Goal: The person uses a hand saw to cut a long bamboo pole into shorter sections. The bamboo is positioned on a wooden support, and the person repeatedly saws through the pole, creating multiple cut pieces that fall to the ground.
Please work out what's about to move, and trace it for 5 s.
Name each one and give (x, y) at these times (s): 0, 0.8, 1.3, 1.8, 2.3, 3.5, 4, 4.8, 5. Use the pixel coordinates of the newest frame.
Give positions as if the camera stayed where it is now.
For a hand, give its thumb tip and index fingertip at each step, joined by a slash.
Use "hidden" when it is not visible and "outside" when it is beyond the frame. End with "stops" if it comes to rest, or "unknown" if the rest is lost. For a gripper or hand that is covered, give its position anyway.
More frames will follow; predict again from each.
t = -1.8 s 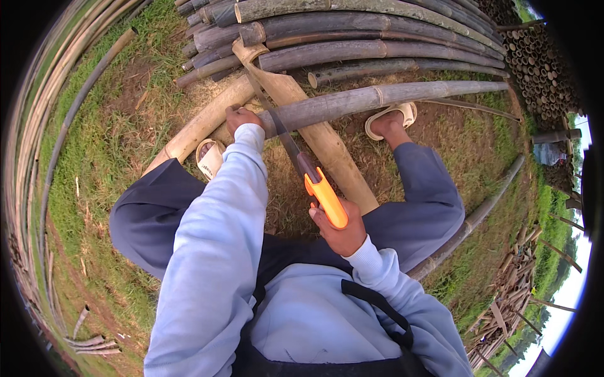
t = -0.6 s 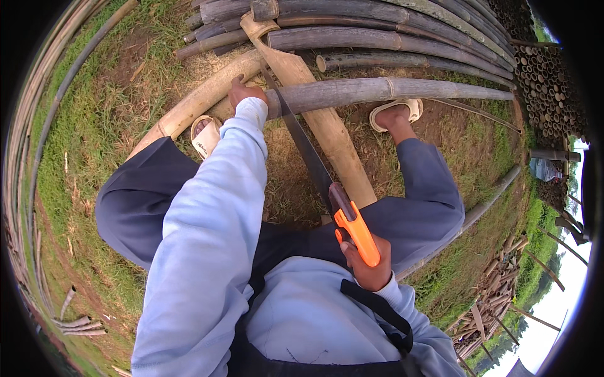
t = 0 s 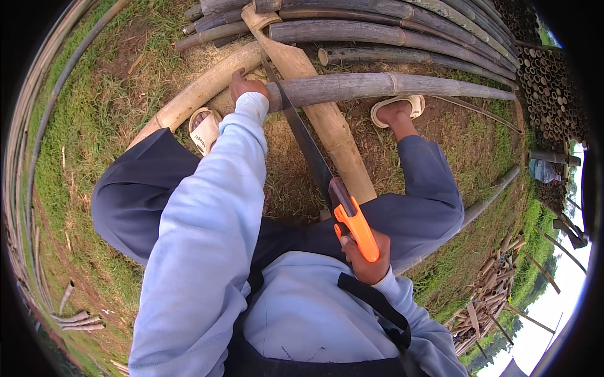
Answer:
hand saw with orange handle: (338, 190) (299, 108) (301, 111) (299, 114) (319, 150) (297, 108) (311, 139) (308, 145) (340, 194)
left hand: (250, 82)/(244, 71) (246, 76)/(241, 67) (244, 75)/(239, 67) (245, 78)/(240, 69) (246, 83)/(238, 72) (243, 78)/(238, 68) (242, 82)/(237, 72) (242, 73)/(237, 62) (244, 76)/(237, 66)
right hand: (337, 230)/(336, 222) (304, 165)/(307, 165) (306, 164)/(309, 166) (305, 168)/(307, 169) (325, 198)/(324, 193) (300, 161)/(304, 162) (318, 192)/(320, 188) (314, 200)/(317, 195) (339, 231)/(339, 220)

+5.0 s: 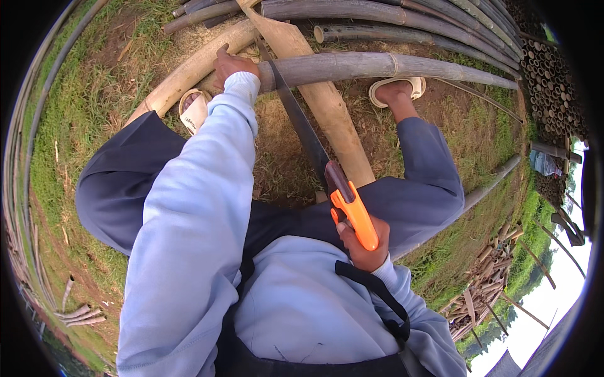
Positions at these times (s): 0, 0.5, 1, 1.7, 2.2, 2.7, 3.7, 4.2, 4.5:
hand saw with orange handle: (335, 175) (339, 181) (295, 118) (336, 178) (298, 121) (290, 93) (308, 135) (320, 141) (300, 108)
long gray bamboo pole: (376, 65) (376, 65) (379, 66) (377, 66) (378, 67) (376, 67) (380, 78) (380, 73) (378, 72)
left hand: (234, 55)/(227, 45) (234, 54)/(228, 44) (234, 52)/(231, 40) (235, 54)/(228, 42) (234, 52)/(232, 42) (234, 52)/(229, 44) (243, 62)/(233, 59) (239, 56)/(227, 53) (236, 49)/(228, 48)
right hand: (335, 216)/(334, 203) (340, 228)/(339, 217) (302, 179)/(307, 175) (336, 226)/(337, 214) (306, 183)/(311, 177) (295, 147)/(299, 150) (312, 189)/(314, 183) (330, 190)/(329, 188) (302, 161)/(312, 165)

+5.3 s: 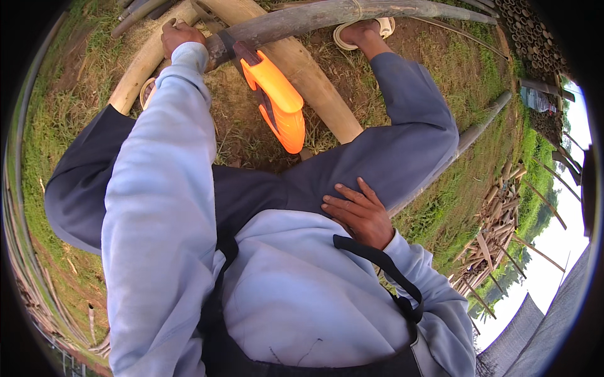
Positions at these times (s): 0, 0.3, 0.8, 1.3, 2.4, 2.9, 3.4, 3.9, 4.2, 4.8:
hand saw with orange handle: (253, 66) (253, 66) (274, 110) (262, 95) (253, 83) (266, 52) (285, 78) (285, 94) (283, 87) (367, 75)
long gray bamboo pole: (340, 10) (328, 15) (339, 19) (333, 8) outside outside outside (332, 3) (332, 0) outside
left hand: (181, 21)/(174, 21) (180, 22)/(175, 24) (197, 41)/(192, 52) (196, 35)/(197, 52) (181, 20)/(186, 33) (185, 25)/(188, 31) (193, 39)/(197, 43) (193, 37)/(198, 49) (194, 34)/(196, 43) (193, 29)/(196, 38)
right hand: (335, 219)/(328, 207) (340, 220)/(341, 211) (280, 136)/(295, 133) (275, 128)/(287, 111) (254, 119)/(262, 116) (277, 120)/(281, 106) (299, 139)/(306, 124) (296, 147)/(303, 135) (293, 145)/(298, 130) (358, 193)/(369, 156)

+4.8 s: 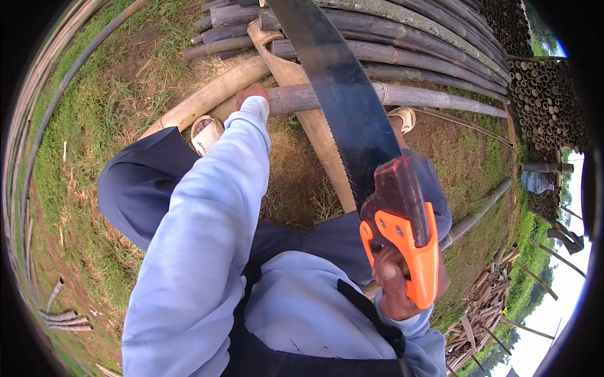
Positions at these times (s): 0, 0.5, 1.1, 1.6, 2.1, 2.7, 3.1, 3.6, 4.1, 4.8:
hand saw with orange handle: (387, 179) (335, 160) (331, 181) (321, 180) (325, 188) (293, 116) (297, 124) (324, 185) (331, 197) (300, 135)
long gray bamboo pole: (389, 94) (371, 101) (371, 102) (370, 103) (372, 103) (373, 103) (375, 105) (373, 107) (374, 105) (373, 101)
left hand: (254, 87)/(253, 95) (258, 100)/(253, 107) (260, 103)/(252, 108) (261, 106)/(255, 107) (261, 105)/(257, 108) (253, 105)/(251, 107) (260, 104)/(260, 119) (260, 109)/(261, 123) (259, 107)/(258, 122) (256, 100)/(255, 114)
right hand: (369, 253)/(379, 232) (337, 214)/(340, 201) (335, 230)/(338, 216) (323, 223)/(327, 209) (325, 228)/(327, 211) (300, 161)/(302, 153) (302, 169)/(303, 163) (325, 222)/(326, 205) (330, 233)/(330, 216) (307, 185)/(308, 176)

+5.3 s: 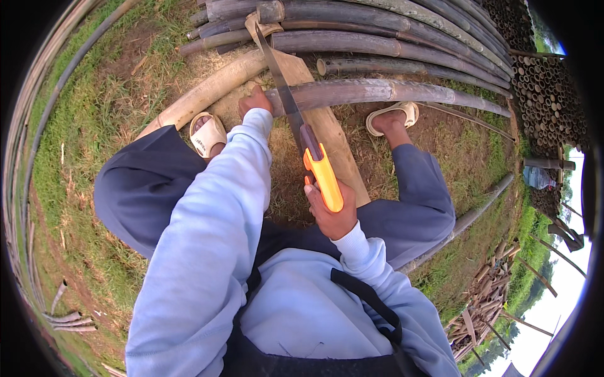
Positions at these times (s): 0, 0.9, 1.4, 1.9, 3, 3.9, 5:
hand saw with orange handle: (310, 139) (302, 123) (315, 149) (317, 150) (302, 108) (320, 154) (308, 125)
right hand: (308, 196)/(312, 192) (307, 181)/(309, 179) (319, 205)/(321, 202) (322, 207)/(325, 204) (304, 167)/(307, 166) (325, 211)/(326, 207) (312, 182)/(314, 183)

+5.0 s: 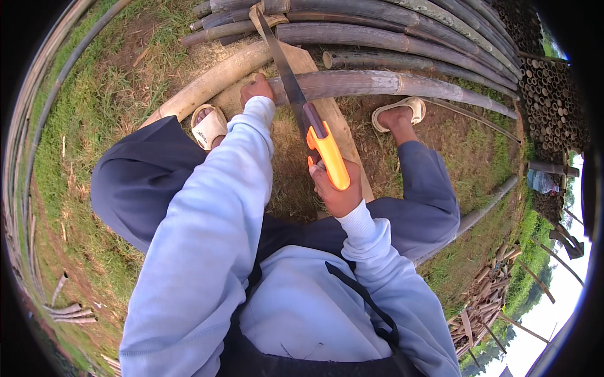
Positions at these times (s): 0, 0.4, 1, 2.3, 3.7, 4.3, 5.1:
hand saw with orange handle: (312, 119) (334, 173) (313, 119) (348, 203) (312, 105) (306, 119) (347, 199)
right hand: (314, 178)/(317, 178) (331, 223)/(332, 215) (315, 183)/(318, 179) (343, 247)/(343, 233) (307, 153)/(312, 156) (306, 174)/(311, 165) (344, 242)/(345, 224)

